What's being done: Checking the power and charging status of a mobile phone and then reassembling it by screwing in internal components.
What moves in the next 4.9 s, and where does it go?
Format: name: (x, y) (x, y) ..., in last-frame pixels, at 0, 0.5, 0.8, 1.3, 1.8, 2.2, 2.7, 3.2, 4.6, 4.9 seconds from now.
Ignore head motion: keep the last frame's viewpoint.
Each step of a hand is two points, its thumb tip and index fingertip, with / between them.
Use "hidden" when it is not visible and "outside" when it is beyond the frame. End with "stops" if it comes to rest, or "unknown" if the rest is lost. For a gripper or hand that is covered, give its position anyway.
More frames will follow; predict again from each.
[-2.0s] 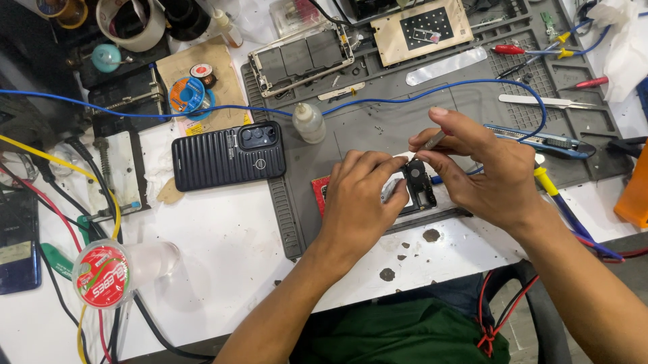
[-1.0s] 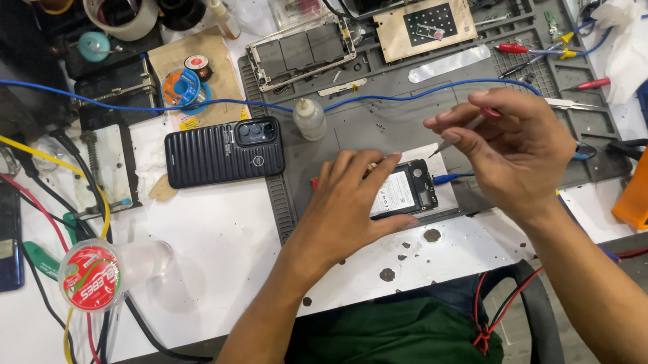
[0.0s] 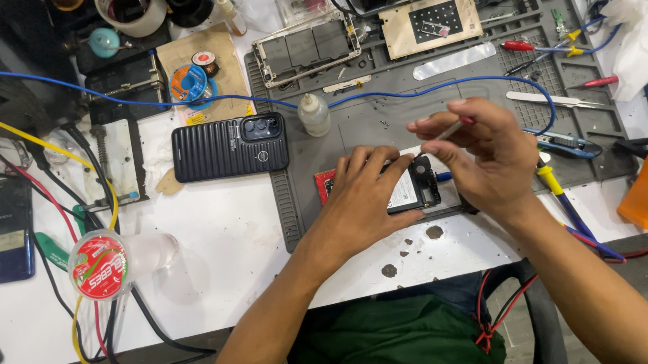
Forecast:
silver precision screwdriver with red cap: (446, 134) (423, 147) (428, 140) (428, 143) (433, 137) (434, 140) (421, 96) (435, 96) (478, 131) (480, 142)
left hand: (421, 217)/(410, 159) (419, 217)/(408, 159) (421, 218)/(409, 161) (419, 218)/(407, 158) (421, 217)/(413, 175) (422, 216)/(412, 175) (422, 217)/(412, 176) (412, 192)/(402, 167) (392, 168)/(390, 162) (394, 168)/(391, 164)
right hand: (429, 144)/(454, 111) (422, 152)/(422, 118) (420, 144)/(424, 117) (410, 155)/(429, 118) (419, 147)/(440, 109) (417, 152)/(437, 113) (411, 106)/(447, 51) (414, 110)/(458, 50) (447, 139)/(540, 83) (441, 155)/(539, 95)

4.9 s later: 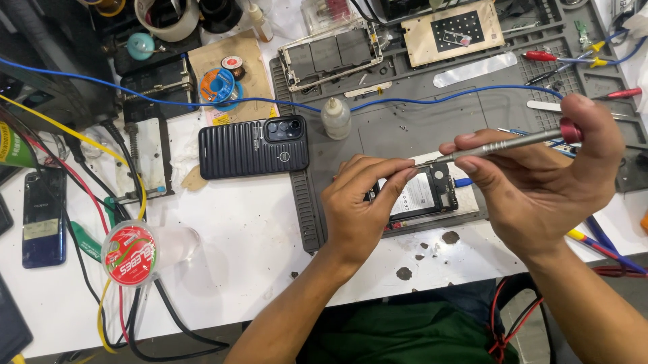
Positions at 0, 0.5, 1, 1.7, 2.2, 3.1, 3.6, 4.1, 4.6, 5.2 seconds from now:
silver precision screwdriver with red cap: (500, 147) (501, 154) (498, 147) (491, 191) (478, 198) (477, 209) (473, 205) (472, 205) (477, 201) (428, 134)
left hand: (413, 170)/(410, 166) (411, 171)/(408, 164) (409, 172)/(406, 165) (435, 214)/(452, 182) (431, 220)/(449, 200) (433, 219)/(443, 195) (422, 223)/(440, 197) (421, 221)/(439, 196) (421, 223)/(439, 198) (428, 208)/(441, 187)
right hand: (460, 158)/(561, 102) (465, 164)/(564, 122) (462, 156)/(566, 106) (478, 200)/(516, 158) (468, 208)/(493, 171) (458, 217)/(483, 189) (456, 214)/(479, 192) (456, 211)/(479, 184) (472, 208)/(494, 167) (449, 136)/(424, 119)

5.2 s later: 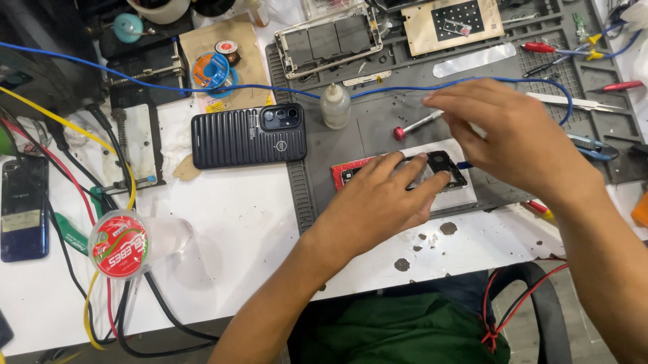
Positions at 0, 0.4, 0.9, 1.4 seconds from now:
opened white smartphone: (407, 176) (421, 142) (398, 96) (384, 102)
silver precision screwdriver with red cap: (430, 118) (436, 105) hidden hidden
left hand: (428, 195)/(442, 173) (410, 137)/(415, 136) (323, 90)/(370, 65) (308, 82)/(356, 63)
right hand: (451, 122)/(426, 104) (443, 149)/(425, 127) (454, 103)/(434, 93) (422, 98)/(410, 86)

